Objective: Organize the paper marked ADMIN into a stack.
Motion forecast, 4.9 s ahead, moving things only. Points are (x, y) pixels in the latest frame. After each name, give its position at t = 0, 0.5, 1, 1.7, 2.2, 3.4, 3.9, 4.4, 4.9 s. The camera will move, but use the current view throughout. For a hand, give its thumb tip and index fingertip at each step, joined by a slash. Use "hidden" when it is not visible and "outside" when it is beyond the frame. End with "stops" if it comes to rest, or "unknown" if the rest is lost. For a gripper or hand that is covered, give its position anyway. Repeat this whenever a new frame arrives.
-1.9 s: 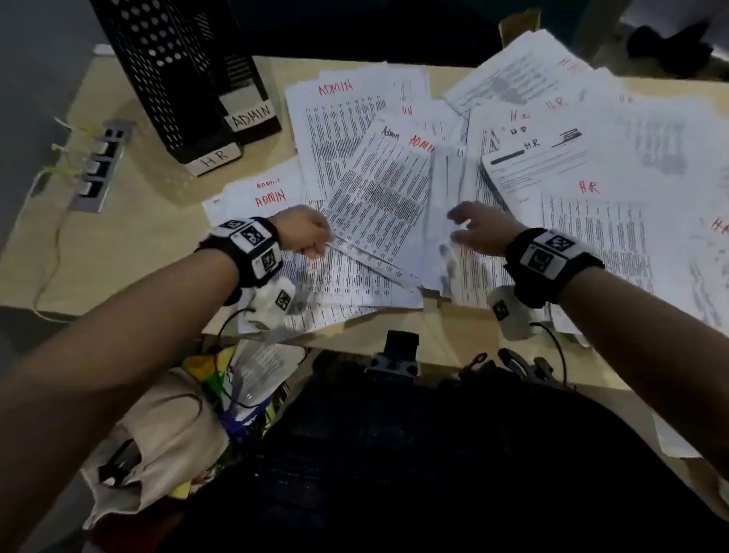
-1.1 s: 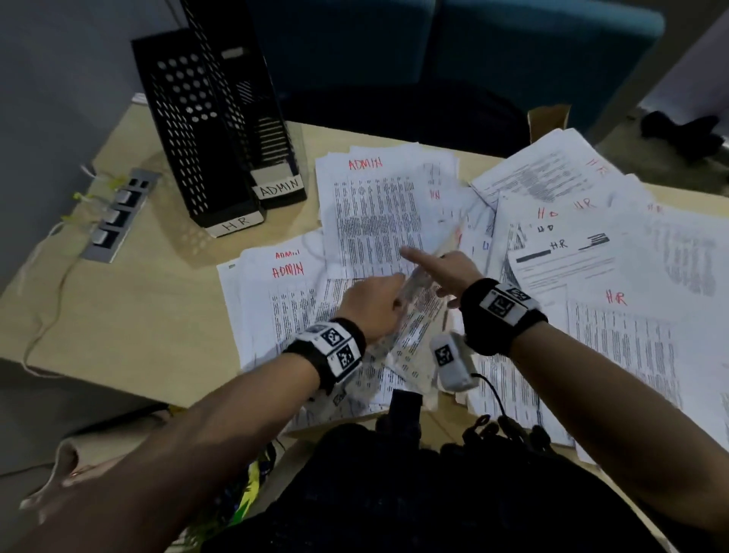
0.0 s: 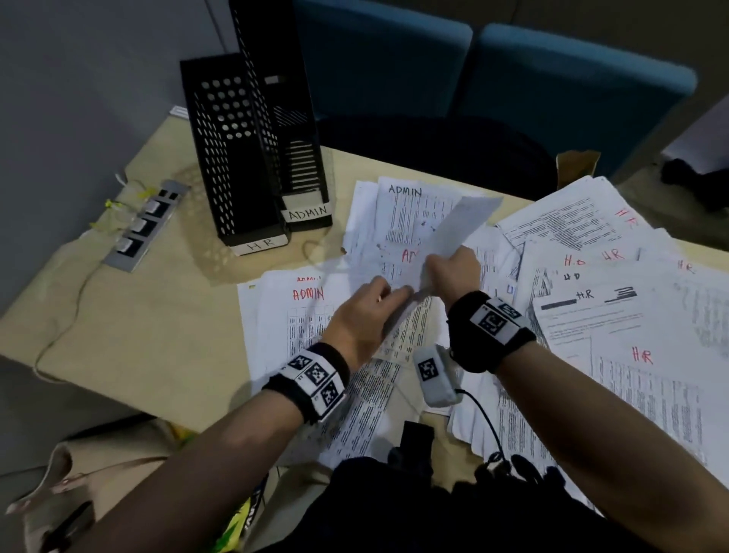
stack of ADMIN papers: (433, 274) (444, 290) (404, 331) (307, 363) (396, 331) (421, 307) (464, 306) (415, 266) (404, 276)
left hand: (407, 304)/(407, 288) (342, 314)/(341, 319) (381, 303)/(364, 293) (277, 354)/(238, 348) (356, 322)/(356, 314) (415, 287)/(375, 274) (438, 286)/(436, 270) (384, 238)/(362, 210) (370, 257)/(356, 254)
right hand: (425, 253)/(428, 258) (454, 252)/(454, 257) (431, 286)/(452, 283) (350, 341)/(367, 327) (434, 323)/(443, 311) (458, 308)/(464, 295) (497, 306)/(505, 297) (460, 264)/(473, 247) (443, 273)/(456, 272)

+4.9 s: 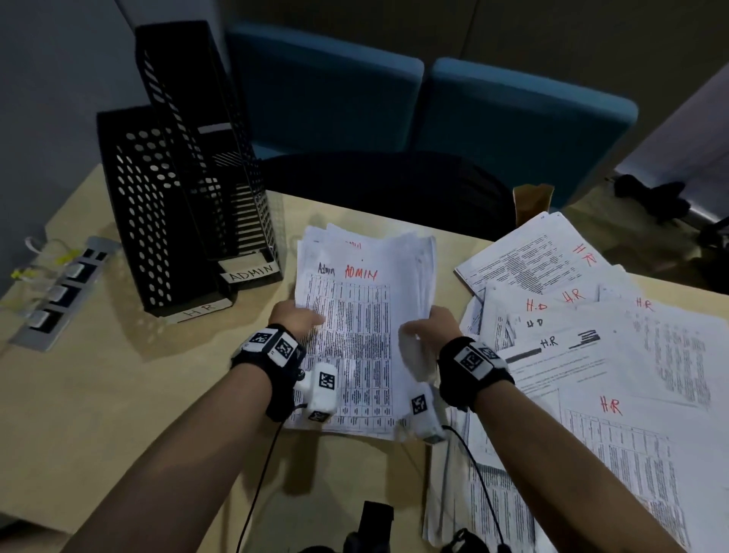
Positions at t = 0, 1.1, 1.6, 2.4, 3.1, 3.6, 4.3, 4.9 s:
stack of ADMIN papers: (362, 333) (347, 309) (323, 308) (337, 311) (301, 331) (300, 334) (307, 325) (354, 314)
left hand: (324, 316)/(310, 310) (308, 333)/(287, 288) (294, 321)/(283, 290) (257, 312)/(259, 302) (246, 344)/(228, 310) (244, 352)/(232, 313) (239, 314)/(244, 285) (330, 295)/(327, 293)
right hand: (403, 328)/(418, 323) (428, 278)/(473, 224) (330, 313)/(277, 238) (409, 267)/(405, 261) (366, 312)/(388, 251) (307, 327)/(285, 279) (402, 297)/(391, 253) (405, 326)/(428, 312)

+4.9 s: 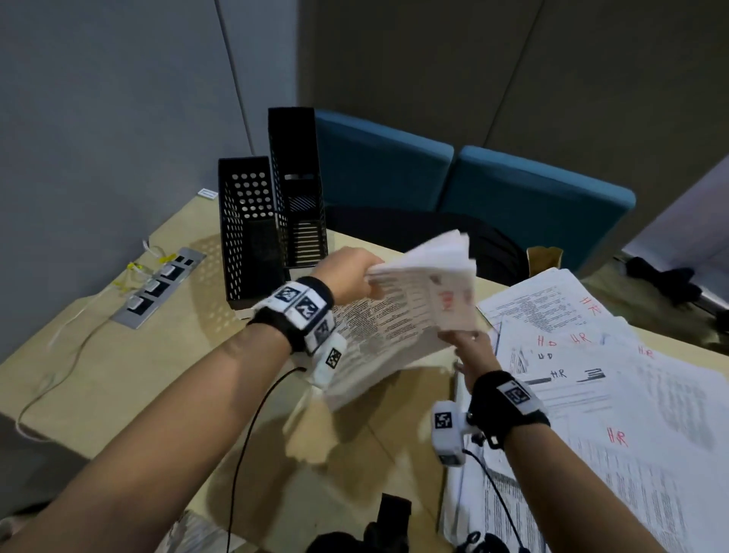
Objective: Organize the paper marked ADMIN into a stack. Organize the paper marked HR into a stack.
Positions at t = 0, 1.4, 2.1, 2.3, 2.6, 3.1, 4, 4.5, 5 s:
stack of ADMIN papers: (393, 319) (288, 413) (277, 401) stops
stack of HR papers: (627, 490) (627, 490) (627, 490) (627, 490) (680, 522) (612, 472) (582, 413) (592, 391) (529, 380)
left hand: (382, 293)/(381, 291) (225, 415)/(230, 414) (390, 382)/(387, 358) (451, 417)/(438, 398) (486, 442)/(466, 425) (398, 390)/(377, 371) (482, 377)/(474, 376) (542, 387)/(546, 363) (453, 358)/(445, 344)
right hand: (435, 332)/(453, 329) (347, 408)/(347, 407) (487, 422)/(492, 397) (534, 469)/(573, 428) (534, 484)/(587, 446) (481, 443)/(525, 402) (616, 381)/(616, 386) (590, 378)/(599, 367) (534, 380)/(548, 377)

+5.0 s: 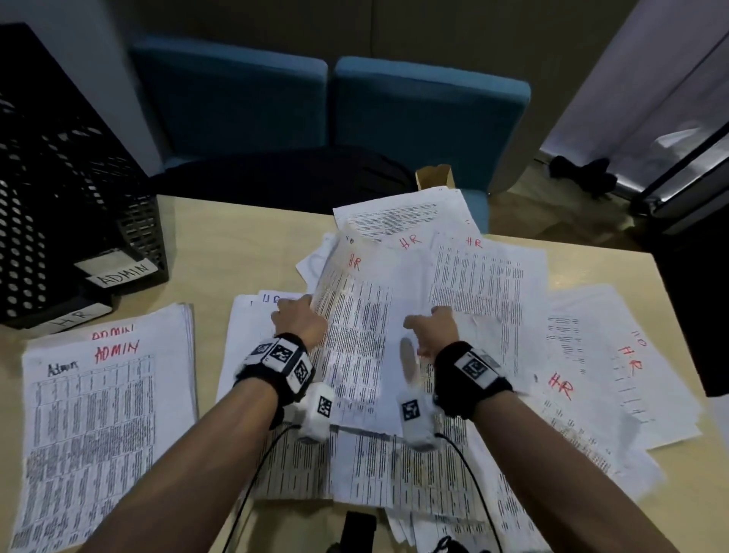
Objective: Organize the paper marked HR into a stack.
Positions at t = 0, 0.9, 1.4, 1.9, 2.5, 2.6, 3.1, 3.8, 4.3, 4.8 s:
stack of HR papers: (370, 336) (417, 411) (329, 410) (317, 405) (320, 408) (310, 406) (299, 359) (312, 333) (272, 324) (282, 310)
bunch of HR sheets: (487, 296) (487, 296) (487, 296) (487, 296) (487, 296) (487, 296) (487, 296) (473, 308) (481, 302) (454, 420)
left hand: (315, 321)/(312, 305) (348, 396)/(362, 367) (259, 399)/(268, 376) (249, 397)/(259, 383) (254, 352)/(217, 357) (262, 363)/(226, 367) (264, 353)/(259, 344) (280, 338)/(266, 324) (217, 318)/(215, 304) (223, 291)/(220, 274)
right hand: (407, 323)/(428, 314) (479, 396)/(499, 394) (444, 403)/(498, 385) (493, 338)/(494, 330) (359, 385)/(393, 355) (342, 389)/(386, 351) (370, 366)/(368, 352) (433, 359)/(445, 332) (463, 323)/(473, 324) (422, 455)/(440, 469)

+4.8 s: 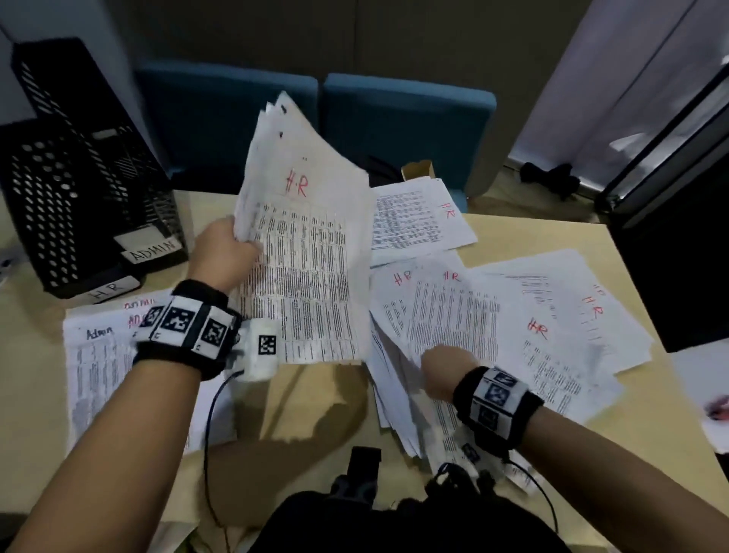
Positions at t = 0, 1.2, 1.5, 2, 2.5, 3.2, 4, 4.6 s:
stack of HR papers: (308, 251) (303, 342) (307, 359) (318, 359) (338, 373) (320, 386) (287, 363) (313, 376)
bunch of HR sheets: (450, 319) (443, 253) (386, 235) (308, 341) hidden hidden hidden hidden
printed sheet marked HR: (416, 219) (416, 219) (416, 219) (416, 219) (416, 219) (416, 219) (375, 197) (301, 266)
left hand: (257, 240)/(252, 229) (258, 344)/(253, 340) (271, 332)/(255, 337) (275, 322)/(251, 324) (254, 339)/(253, 334) (275, 365)/(274, 350) (236, 341)/(231, 333) (247, 297)/(253, 306)
right hand: (425, 381)/(441, 387) (496, 239)/(490, 236) (448, 234)/(449, 234) (382, 326)/(399, 312) (409, 335)/(409, 335) (375, 330)/(385, 316) (361, 275)/(377, 249) (382, 343)/(356, 335)

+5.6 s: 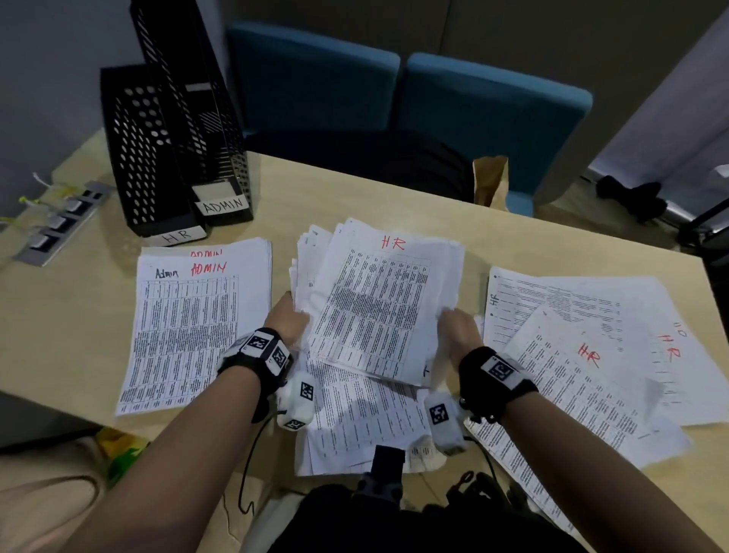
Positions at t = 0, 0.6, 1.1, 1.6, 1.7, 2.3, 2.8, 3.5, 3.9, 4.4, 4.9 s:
stack of HR papers: (370, 348) (371, 351) (364, 351) (383, 346) (383, 346) (380, 333) (387, 345) (390, 351) (391, 355) (386, 360) (388, 361)
printed sheets marked HR: (567, 393) (567, 393) (567, 393) (577, 398) (578, 398) (590, 380) (595, 387) (596, 383) (596, 388) (474, 319) (445, 330)
left hand: (302, 320)/(310, 304) (313, 311)/(313, 314) (324, 342)/(320, 318) (333, 327)/(336, 296) (332, 328)/(336, 299) (334, 317)/(333, 293) (339, 321)/(344, 293) (339, 326)/(347, 300) (342, 328)/(348, 304) (362, 304)/(344, 305) (369, 308)/(347, 303)
right hand: (444, 313)/(436, 318) (440, 357)/(446, 337) (392, 358)/(427, 317) (480, 367)/(552, 362) (484, 376)/(545, 358) (579, 348)/(603, 348) (528, 344)/(548, 362) (522, 389)/(512, 366) (518, 347)/(544, 339) (418, 318)/(436, 279) (486, 338)/(537, 331)

